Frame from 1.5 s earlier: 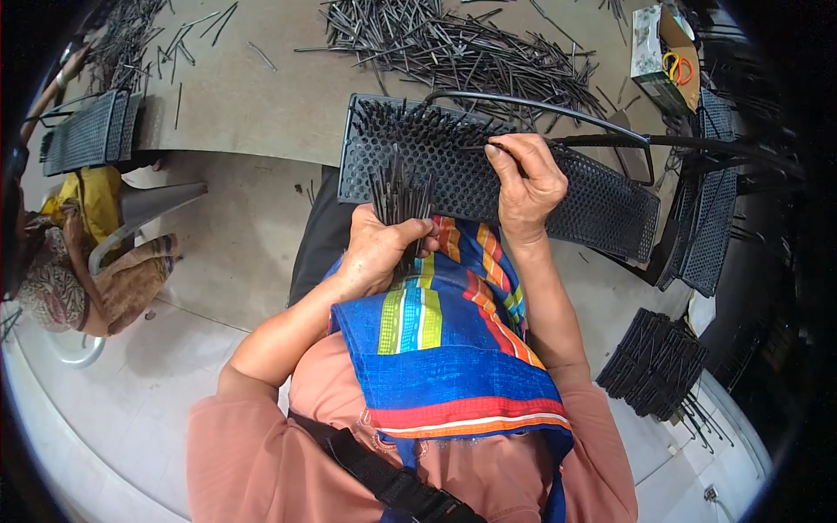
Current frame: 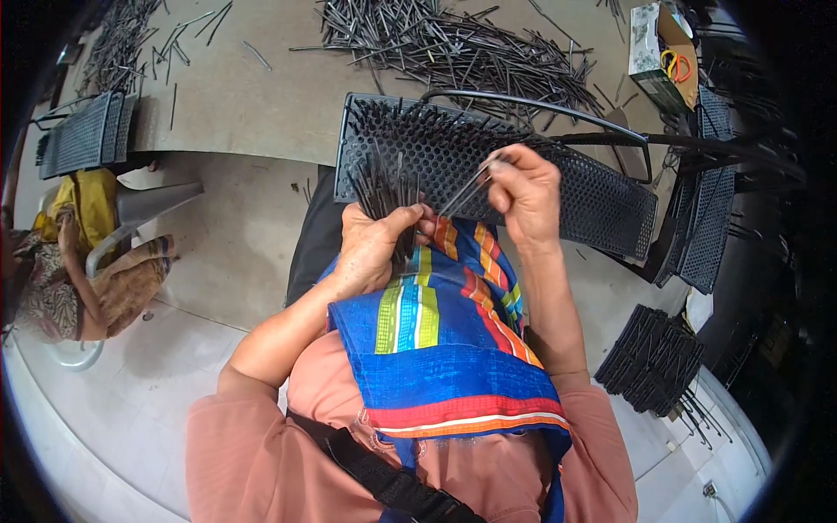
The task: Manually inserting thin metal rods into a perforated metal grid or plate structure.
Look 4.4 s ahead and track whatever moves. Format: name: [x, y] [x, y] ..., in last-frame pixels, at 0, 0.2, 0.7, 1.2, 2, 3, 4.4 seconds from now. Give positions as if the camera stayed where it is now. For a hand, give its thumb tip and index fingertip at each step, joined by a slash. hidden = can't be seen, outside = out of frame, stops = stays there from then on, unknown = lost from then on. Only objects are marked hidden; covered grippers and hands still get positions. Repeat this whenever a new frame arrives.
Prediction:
bundle of thin metal rods: [391, 204] [402, 207] [397, 208] [402, 210] [397, 211] [393, 208] [336, 203]
thin metal rods: [466, 191] [441, 210] [486, 172] [491, 152] [481, 137] [487, 138] hidden
left hand: [423, 208]/[424, 204] [434, 222]/[436, 211] [421, 217]/[423, 211] [429, 221]/[433, 218] [424, 228]/[432, 221] [418, 223]/[424, 216] [366, 210]/[370, 200]
right hand: [492, 163]/[491, 159] [445, 199]/[447, 194] [509, 163]/[507, 159] [507, 149]/[512, 144] [494, 146]/[491, 133] [500, 152]/[495, 138] [390, 131]/[389, 122]

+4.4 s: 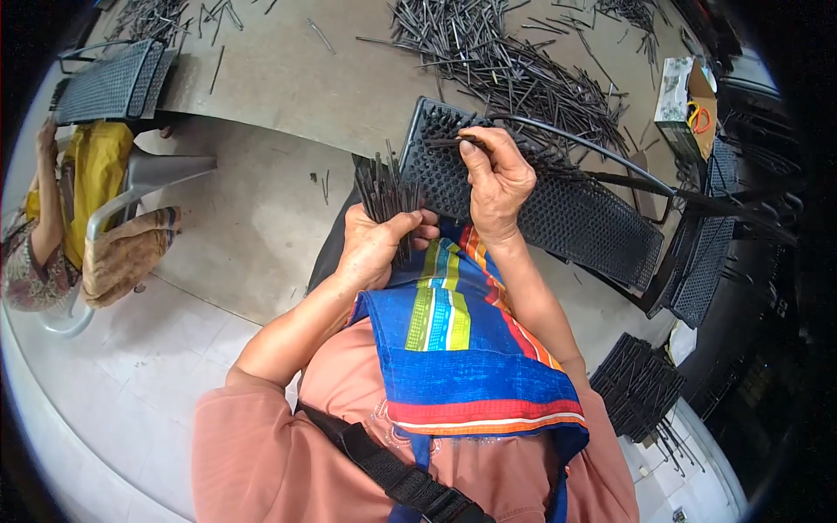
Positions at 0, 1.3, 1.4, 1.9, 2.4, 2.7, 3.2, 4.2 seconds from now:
bundle of thin metal rods: [390, 201] [389, 204] [388, 205] [389, 203] [389, 208] [396, 208] [402, 211] [407, 218]
thin metal rods: [447, 140] [424, 131] [424, 133] hidden hidden hidden hidden hidden
thin metal rods: hidden hidden hidden [413, 202] [459, 142] [455, 147] [448, 140] [448, 137]
left hand: [420, 214]/[424, 204] [416, 214]/[420, 210] [417, 213]/[420, 208] [423, 216]/[426, 205] [423, 216]/[426, 219] [429, 217]/[431, 219] [435, 221]/[436, 221] [443, 232]/[444, 231]
right hand: [461, 143]/[463, 134] [436, 135]/[434, 123] [435, 140]/[433, 129] [417, 197]/[416, 196] [477, 136]/[481, 133] [474, 147]/[481, 141] [457, 146]/[460, 137] [460, 136]/[465, 132]

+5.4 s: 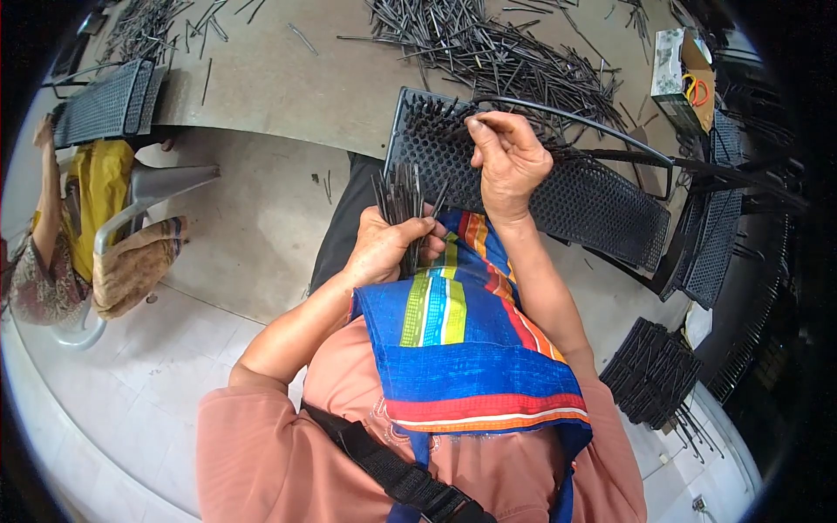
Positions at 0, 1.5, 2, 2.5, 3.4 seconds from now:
thin metal rods: [441, 199] [468, 156] [470, 139] [463, 140] [456, 133]
right hand: [473, 124]/[480, 119] [485, 144]/[487, 139] [485, 136]/[490, 130] [473, 138]/[478, 134] [469, 136]/[473, 131]

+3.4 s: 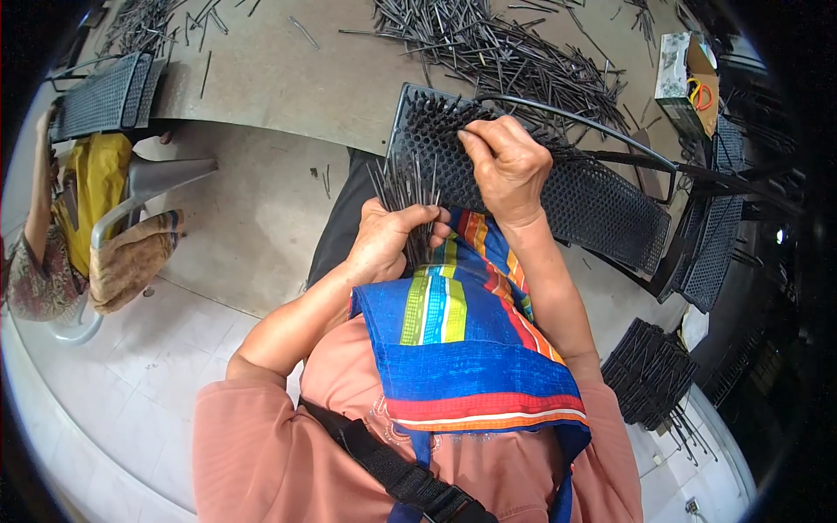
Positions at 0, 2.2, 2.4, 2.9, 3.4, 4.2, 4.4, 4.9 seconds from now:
bundle of thin metal rods: [409, 201] [419, 194] [420, 194] [417, 202] [419, 213] [432, 203] [420, 203] [425, 203]
thin metal rods: [458, 131] [475, 137] [471, 139] hidden hidden hidden hidden hidden
thin metal rods: hidden [453, 178] [456, 179] [472, 183] [488, 138] hidden hidden hidden
thin metal rods: hidden hidden hidden hidden hidden [462, 207] [499, 175] [506, 153]
left hand: [435, 207]/[440, 210] [445, 203]/[450, 201] [447, 205]/[451, 202] [443, 218]/[448, 212] [438, 231]/[444, 232] [456, 221]/[462, 212] [447, 214]/[451, 210] [447, 216]/[453, 208]
right hand: [471, 134]/[475, 129] [485, 144]/[487, 134] [483, 149]/[486, 138] [502, 154]/[508, 146] [505, 138]/[511, 133] [463, 200]/[465, 197] [519, 167]/[521, 161] [523, 154]/[528, 151]

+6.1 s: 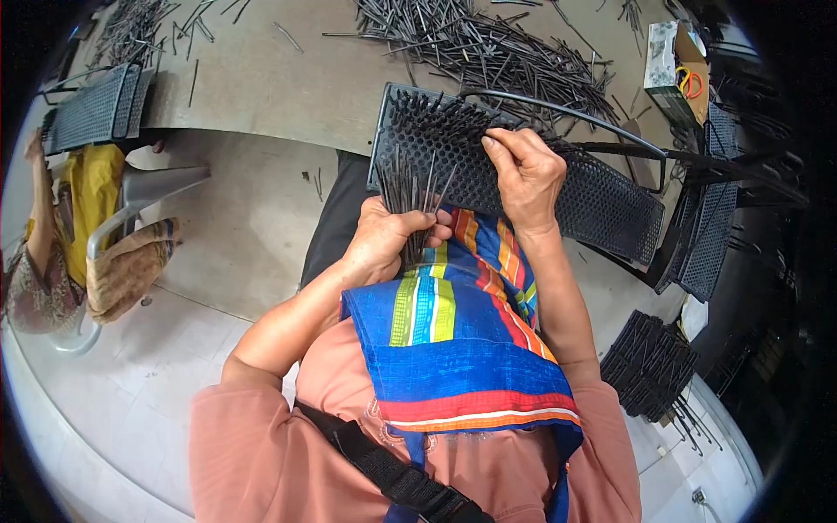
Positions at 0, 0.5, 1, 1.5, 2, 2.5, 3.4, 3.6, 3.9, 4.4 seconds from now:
bundle of thin metal rods: [411, 201] [409, 203] [407, 202] [366, 201] [377, 228] [362, 203] [360, 195] [368, 192] stops
thin metal rods: [446, 187] [445, 187] [449, 186] [429, 190] [410, 130] [401, 125] hidden hidden hidden hidden
thin metal rod: hidden hidden hidden hidden [408, 211] [396, 183] [396, 167] [406, 175] [432, 121] [406, 129]
left hand: [430, 216]/[437, 205] [428, 215]/[433, 204] [433, 215]/[439, 200] [403, 207]/[410, 199] [398, 246]/[406, 239] [388, 210]/[392, 201] [391, 201]/[394, 190] [399, 200]/[401, 189] stops
right hand: [492, 141]/[494, 131] [499, 148]/[500, 138] [453, 181]/[453, 172] [437, 173]/[439, 168] [428, 127]/[432, 123] [412, 127]/[412, 119] [413, 137]/[416, 129] [412, 150]/[414, 142] [449, 119]/[459, 110] [422, 140]/[420, 130]

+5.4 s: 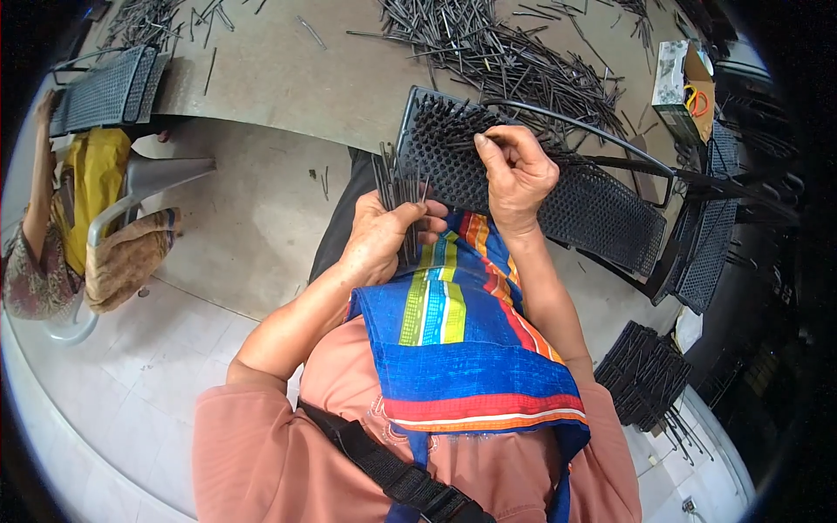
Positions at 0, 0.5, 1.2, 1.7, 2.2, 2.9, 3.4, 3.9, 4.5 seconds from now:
bundle of thin metal rods: [402, 199] [402, 197] [401, 197] [409, 198] [416, 200] [428, 203] [421, 223] [426, 219] [425, 211]
thin metal rods: [463, 141] [451, 143] [427, 139] hidden hidden hidden hidden hidden hidden
thin metal rod: hidden hidden hidden [443, 188] [483, 137] hidden hidden hidden hidden
thin metal rods: hidden hidden hidden hidden hidden [453, 204] [496, 147] [472, 153] [476, 141]
left hand: [424, 202]/[432, 199] [427, 204]/[432, 200] [429, 200]/[433, 195] [438, 204]/[440, 197] [440, 204]/[444, 198] [457, 213]/[464, 207] [440, 225]/[447, 223] [445, 224]/[451, 225] [444, 217]/[448, 212]
right hand: [483, 136]/[490, 134] [461, 142]/[465, 136] [440, 140]/[440, 132] [460, 168]/[461, 151] [498, 139]/[501, 134] [454, 192]/[455, 188] [510, 146]/[517, 142] [487, 154]/[494, 149] [488, 146]/[490, 138]

